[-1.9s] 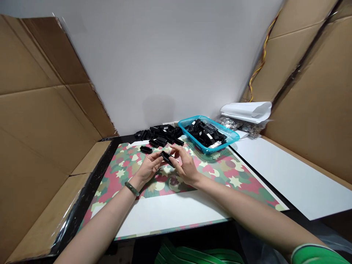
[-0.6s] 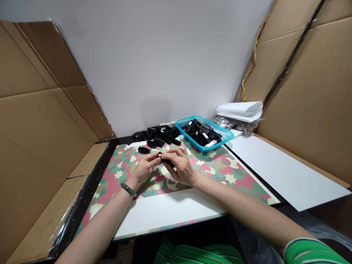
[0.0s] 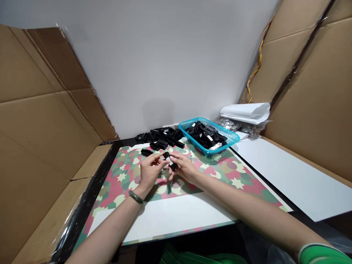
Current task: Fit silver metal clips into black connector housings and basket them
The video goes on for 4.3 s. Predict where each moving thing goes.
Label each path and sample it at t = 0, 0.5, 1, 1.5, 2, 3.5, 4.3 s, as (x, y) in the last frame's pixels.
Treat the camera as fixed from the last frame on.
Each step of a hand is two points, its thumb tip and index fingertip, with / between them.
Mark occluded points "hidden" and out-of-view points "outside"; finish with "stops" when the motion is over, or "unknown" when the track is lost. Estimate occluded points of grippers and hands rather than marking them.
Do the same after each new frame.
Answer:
black connector housing with white label: (170, 161) (171, 163) (169, 165) (170, 163) (171, 163) (199, 128) hidden
left hand: (169, 160)/(166, 152) (165, 157)/(164, 157) (163, 157)/(162, 162) (163, 154)/(164, 156) unknown
right hand: (169, 158)/(165, 156) (169, 157)/(163, 161) (169, 161)/(165, 163) (170, 158)/(164, 161) (169, 159)/(161, 156) (195, 131)/(193, 123) (191, 162)/(189, 165)

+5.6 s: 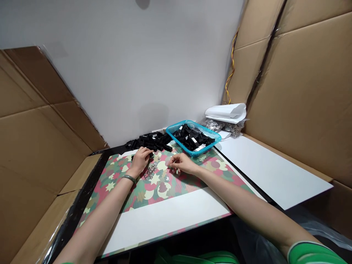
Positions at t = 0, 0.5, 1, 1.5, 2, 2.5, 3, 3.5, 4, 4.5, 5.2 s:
black connector housing with white label: hidden (155, 164) (153, 163) (161, 165) (159, 167) (160, 169) (160, 169) (160, 168) (159, 166) (160, 168) (164, 166)
left hand: (148, 154)/(155, 151) (151, 161)/(150, 156) (150, 163)/(148, 155) (160, 173)/(162, 161) (160, 169)/(160, 156) (158, 172)/(163, 167) (159, 172)/(165, 169) (160, 172)/(164, 168) (160, 171)/(165, 168) (161, 171)/(165, 167) (161, 169)/(159, 161)
right hand: (168, 166)/(170, 167) (165, 167)/(168, 168) (163, 170)/(163, 169) (164, 170)/(164, 168) (163, 170)/(163, 168) (163, 174)/(166, 168) (164, 172)/(165, 168) (163, 171)/(163, 164) (162, 172)/(162, 165) (163, 172)/(167, 166) (163, 169)/(161, 164)

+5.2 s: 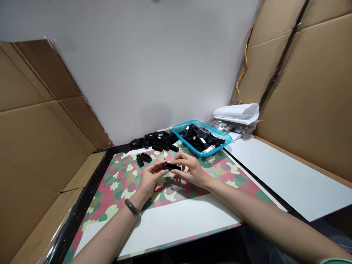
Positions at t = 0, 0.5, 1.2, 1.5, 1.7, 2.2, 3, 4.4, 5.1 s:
black connector housing with white label: (173, 167) (175, 167) (174, 169) (173, 168) (174, 169) (174, 174) (173, 174) (171, 171) (173, 170)
left hand: (169, 170)/(166, 162) (165, 165)/(169, 164) (169, 168)/(170, 164) (168, 167)/(169, 162) (169, 171)/(168, 162) (169, 170)/(170, 163) (168, 170)/(168, 164) (164, 164)/(165, 166) (166, 166)/(168, 161)
right hand: (172, 170)/(169, 165) (172, 170)/(170, 164) (173, 173)/(167, 166) (171, 172)/(167, 166) (169, 173)/(168, 168) (170, 174)/(165, 173) (171, 174)/(164, 172) (168, 168)/(168, 173) (169, 162)/(169, 172)

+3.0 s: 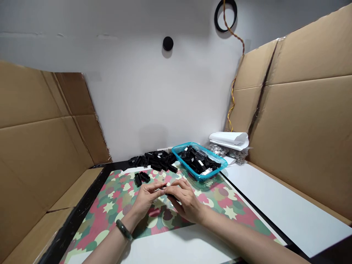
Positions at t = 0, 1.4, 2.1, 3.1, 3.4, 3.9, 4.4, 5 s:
black connector housing with white label: (173, 195) (170, 192) (172, 191) (145, 175) (146, 177) (156, 184) (159, 186) (159, 186)
small silver metal clip: hidden hidden hidden hidden (160, 184) (166, 179) (164, 185) hidden
left hand: (168, 190)/(168, 184) (164, 184)/(164, 186) (166, 186)/(167, 181) (148, 175)/(145, 169) (152, 178)/(150, 173) (157, 187)/(161, 178) (159, 188)/(162, 182) (158, 188)/(164, 181)
right hand: (171, 195)/(164, 192) (168, 188)/(167, 194) (169, 183)/(168, 193) (158, 191)/(159, 192) (159, 184)/(163, 187) (166, 179)/(167, 180) (163, 183)/(164, 184) (163, 183)/(162, 183)

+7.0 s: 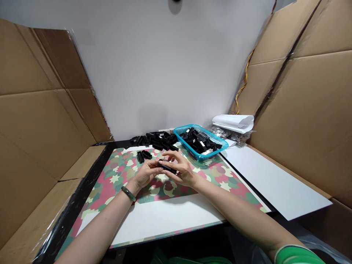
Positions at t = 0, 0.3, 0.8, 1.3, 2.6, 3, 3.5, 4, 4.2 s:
left hand: (166, 169)/(167, 165) (165, 170)/(167, 165) (165, 169)/(167, 165) (167, 164)/(167, 160) (161, 158)/(160, 159) stops
right hand: (164, 171)/(158, 163) (164, 170)/(158, 164) (165, 170)/(159, 163) (167, 159)/(165, 163) (168, 156)/(171, 164) (169, 155)/(171, 163) (168, 153)/(166, 164) (171, 151)/(167, 162) (172, 151)/(168, 164)

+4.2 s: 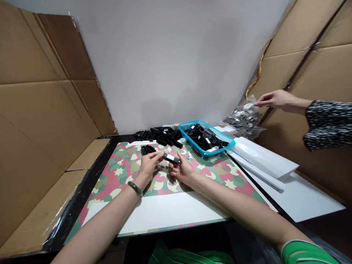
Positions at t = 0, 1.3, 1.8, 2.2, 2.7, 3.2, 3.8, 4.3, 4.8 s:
black connector housing with white label: (171, 158) (167, 153) (179, 142) hidden hidden hidden hidden hidden hidden
black connector housing with white label: (150, 150) hidden hidden (151, 151) (152, 148) (163, 148) (165, 151) (166, 159) (166, 158)
left hand: (164, 152)/(163, 154) (162, 155)/(161, 144) (158, 149)/(157, 143) (154, 153)/(155, 147) (156, 151)/(155, 152) (156, 148)/(159, 149) (160, 151)/(160, 153) (171, 163)/(168, 162) (168, 161)/(164, 154)
right hand: (177, 147)/(173, 160) (172, 157)/(171, 152) (183, 140)/(183, 144) (179, 142)/(177, 142) (168, 155)/(167, 156) (174, 152)/(173, 155) (174, 152)/(174, 155) (173, 155)/(171, 157) (172, 154)/(172, 158)

